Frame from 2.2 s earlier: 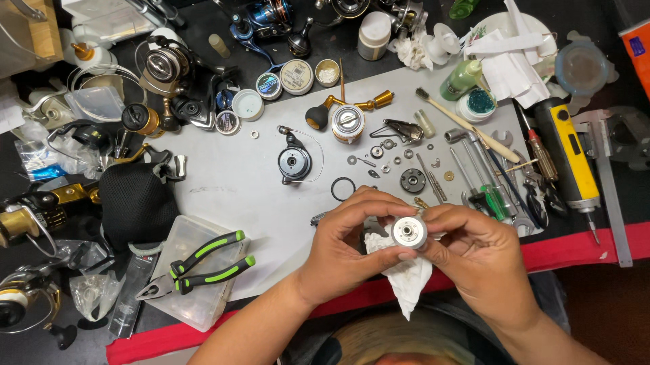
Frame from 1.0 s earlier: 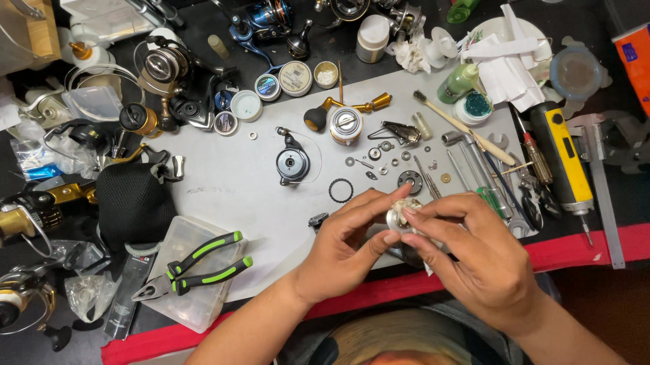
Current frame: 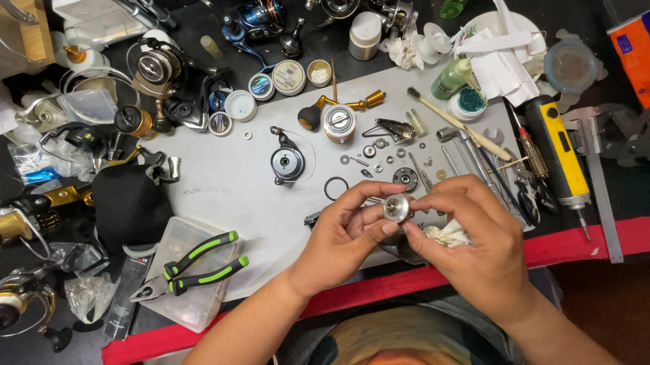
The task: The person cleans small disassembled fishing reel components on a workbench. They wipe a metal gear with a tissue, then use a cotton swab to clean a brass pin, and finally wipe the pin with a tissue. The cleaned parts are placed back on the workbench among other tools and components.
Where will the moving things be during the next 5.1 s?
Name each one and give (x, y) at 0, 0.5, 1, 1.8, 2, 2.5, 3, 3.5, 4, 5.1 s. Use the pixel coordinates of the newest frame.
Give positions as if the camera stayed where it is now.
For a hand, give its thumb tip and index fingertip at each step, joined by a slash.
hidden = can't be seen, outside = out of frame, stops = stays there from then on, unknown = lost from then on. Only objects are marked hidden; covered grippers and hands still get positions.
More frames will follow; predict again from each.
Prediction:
silver drive gear with shaft: (396, 208) (396, 207) (402, 206) (407, 206) (412, 204) (376, 189) (332, 189) stops
crumpled stained white tissue: (447, 234) (437, 232) (452, 236) (464, 232) (472, 230) (420, 201) (402, 199) (386, 198) (511, 268) (388, 322)
left hand: (395, 226)/(401, 193) (394, 223)/(399, 192) (395, 219)/(408, 190) (387, 213)/(405, 194) (371, 201)/(393, 185) (241, 198)/(287, 183) (231, 197)/(278, 185) (240, 195)/(282, 182) (370, 283)/(390, 246) (385, 315)/(378, 289)
right hand: (408, 221)/(415, 206) (405, 213)/(409, 201) (411, 217)/(415, 206) (420, 213)/(420, 201) (424, 214)/(423, 198) (380, 199)/(376, 184) (335, 195)/(337, 184) (352, 201)/(351, 183) (524, 262)/(543, 245) (446, 188)/(454, 176)

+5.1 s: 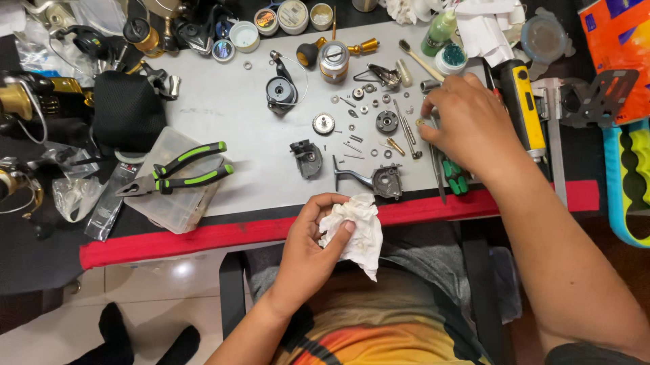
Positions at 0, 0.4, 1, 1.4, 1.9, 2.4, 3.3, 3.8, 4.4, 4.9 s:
crumpled stained white tissue: (354, 231) (354, 194) (356, 159) (369, 158) (367, 156) (368, 149) (371, 153) (371, 154) (377, 149) (386, 179)
small flat brass gear: (420, 123) (414, 124) (399, 128) (385, 131) hidden hidden (373, 147) (383, 141) (379, 144) (397, 157)
left hand: (352, 224)/(349, 202) (340, 200)/(332, 166) (349, 172)/(342, 142) (359, 157)/(349, 129) (356, 157)/(355, 136) (361, 149)/(357, 120) (367, 155)/(359, 123) (358, 150)/(349, 115) (360, 150)/(358, 113) (366, 159)/(370, 134)
right hand: (423, 130)/(431, 120) (429, 131)/(438, 125) (361, 162)/(369, 151) (393, 137)/(388, 131) (376, 152)/(374, 137) (373, 156)/(374, 141) (373, 160)/(374, 144) (382, 154)/(383, 137) (380, 152)/(380, 137) (400, 171)/(392, 154)

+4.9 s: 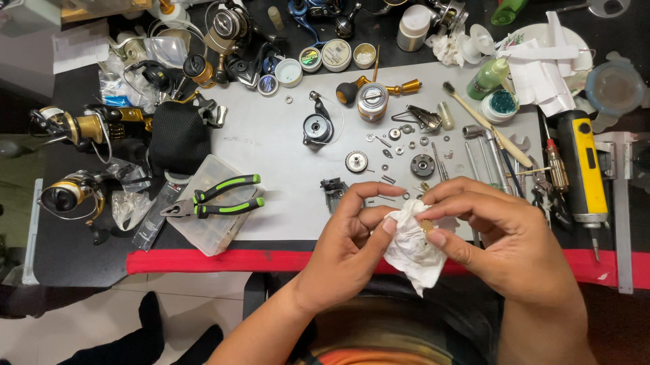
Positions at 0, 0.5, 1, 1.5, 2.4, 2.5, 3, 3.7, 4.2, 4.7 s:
crumpled stained white tissue: (413, 244) (421, 224) (414, 219) (414, 220) (415, 221) (406, 229) (410, 260) (415, 278) (406, 287) (354, 233)
small flat brass gear: (427, 225) (437, 211) (444, 210) (452, 208) hidden hidden hidden hidden hidden (453, 255)
left hand: (394, 223)/(401, 194) (399, 204)/(393, 201) (381, 191)/(402, 193) (394, 200)/(399, 217) (403, 207)/(407, 217) (392, 204)/(395, 216) (403, 244)/(400, 248) (410, 271)/(405, 277) (402, 280)/(410, 274) (329, 237)/(334, 226)
right hand: (430, 236)/(422, 218) (439, 224)/(438, 206) (444, 218)/(443, 203) (451, 215)/(450, 200) (418, 220)/(412, 200) (420, 221)/(417, 195) (430, 255)/(433, 218) (418, 286)/(421, 269) (414, 287)/(418, 268) (459, 256)/(468, 253)

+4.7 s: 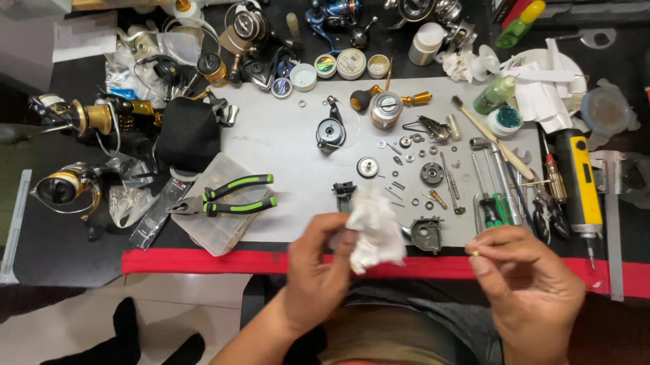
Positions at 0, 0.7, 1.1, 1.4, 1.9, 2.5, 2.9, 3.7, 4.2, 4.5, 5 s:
crumpled stained white tissue: (375, 231) (308, 200) (309, 195) (306, 200) (345, 223) (408, 216) (387, 242) (426, 219) (422, 207) (405, 242) (312, 249)
small flat brass gear: (474, 253) hidden hidden hidden hidden (410, 173) stops
tiny silver metal ring: (395, 173) (395, 173) (395, 173) (395, 173) hidden hidden hidden hidden (411, 225) (406, 208) (400, 187)
left hand: (350, 235)/(354, 224) (315, 226)/(319, 207) (315, 218)/(317, 203) (309, 223)/(313, 213) (322, 222)/(326, 220) (396, 227)/(395, 215) (371, 217)/(372, 225) (400, 221)/(411, 204) (401, 228)/(404, 204) (388, 238)/(394, 225) (297, 230)/(310, 230)
right hand: (475, 257)/(483, 254) (491, 214)/(490, 207) (426, 180)/(426, 174) (409, 173)/(412, 168) (403, 174)/(408, 169) (405, 218)/(406, 210) (478, 202)/(483, 217) (407, 227)/(416, 209) (413, 232)/(414, 217) (416, 237)/(414, 230) (402, 185)/(408, 181)

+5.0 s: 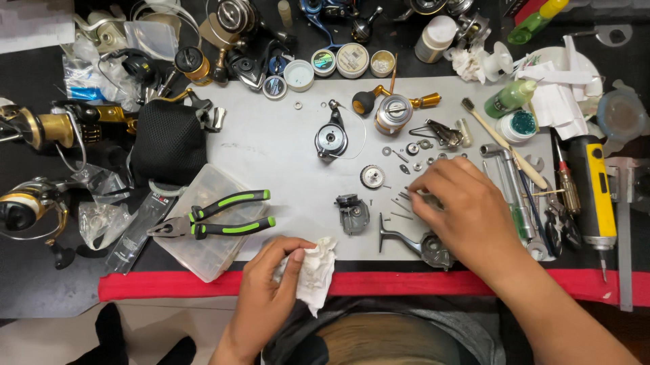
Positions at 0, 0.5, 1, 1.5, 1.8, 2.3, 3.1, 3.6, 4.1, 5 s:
crumpled stained white tissue: (316, 273) (324, 256) (336, 254) (310, 248) (332, 238) (324, 263) (509, 224) (476, 207) (506, 212) (473, 202)
tiny silver metal ring: (410, 199) (401, 177) stops
brass pinion pin: (450, 207) (450, 207) (450, 207) (450, 207) (452, 204) (482, 256) (468, 199) (450, 196) (445, 185) (457, 191)
left hand: (299, 252)/(312, 250) (309, 242)/(313, 230) (320, 264)/(326, 248) (367, 266)/(380, 256) (354, 266)/(363, 256) (306, 258)/(307, 239) (469, 215)/(466, 207) (448, 205)/(458, 200) (436, 187)/(450, 170) (444, 203)/(444, 196)
right hand: (412, 196)/(419, 193) (458, 185)/(452, 176) (494, 234)/(492, 221) (454, 219)/(463, 209) (460, 215)/(465, 215) (478, 265)/(487, 264) (559, 237)/(564, 205) (468, 219)/(468, 209) (505, 199)/(523, 191) (488, 193)/(489, 193)

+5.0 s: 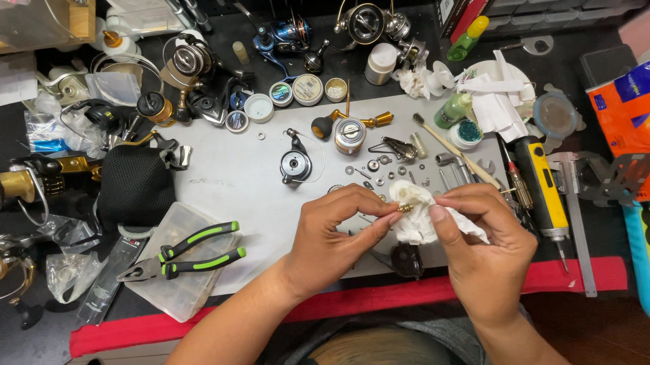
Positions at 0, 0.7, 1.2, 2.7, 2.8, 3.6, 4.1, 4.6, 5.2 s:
crumpled stained white tissue: (425, 215) (416, 219) (419, 231) (417, 227) (417, 226) (416, 222) (413, 224) (418, 228) (422, 237)
brass pinion pin: (404, 208) (403, 217) (412, 226) (414, 225) (414, 225) (408, 227) (404, 231) (408, 229) (403, 223)
left hand: (396, 220)/(395, 213) (390, 218)/(387, 229) (409, 231)/(393, 232) (401, 231)/(398, 228) (405, 232)/(398, 229) (396, 228)/(386, 237) (398, 225)/(381, 241) (400, 227)/(393, 231) (392, 224)/(393, 223)
right hand: (436, 205)/(438, 205) (419, 220)/(424, 214) (423, 224)/(435, 225) (420, 225)/(435, 226) (420, 221)/(437, 226) (412, 238)/(420, 225) (405, 236)/(415, 229) (407, 235)/(418, 226) (424, 232)/(430, 222)

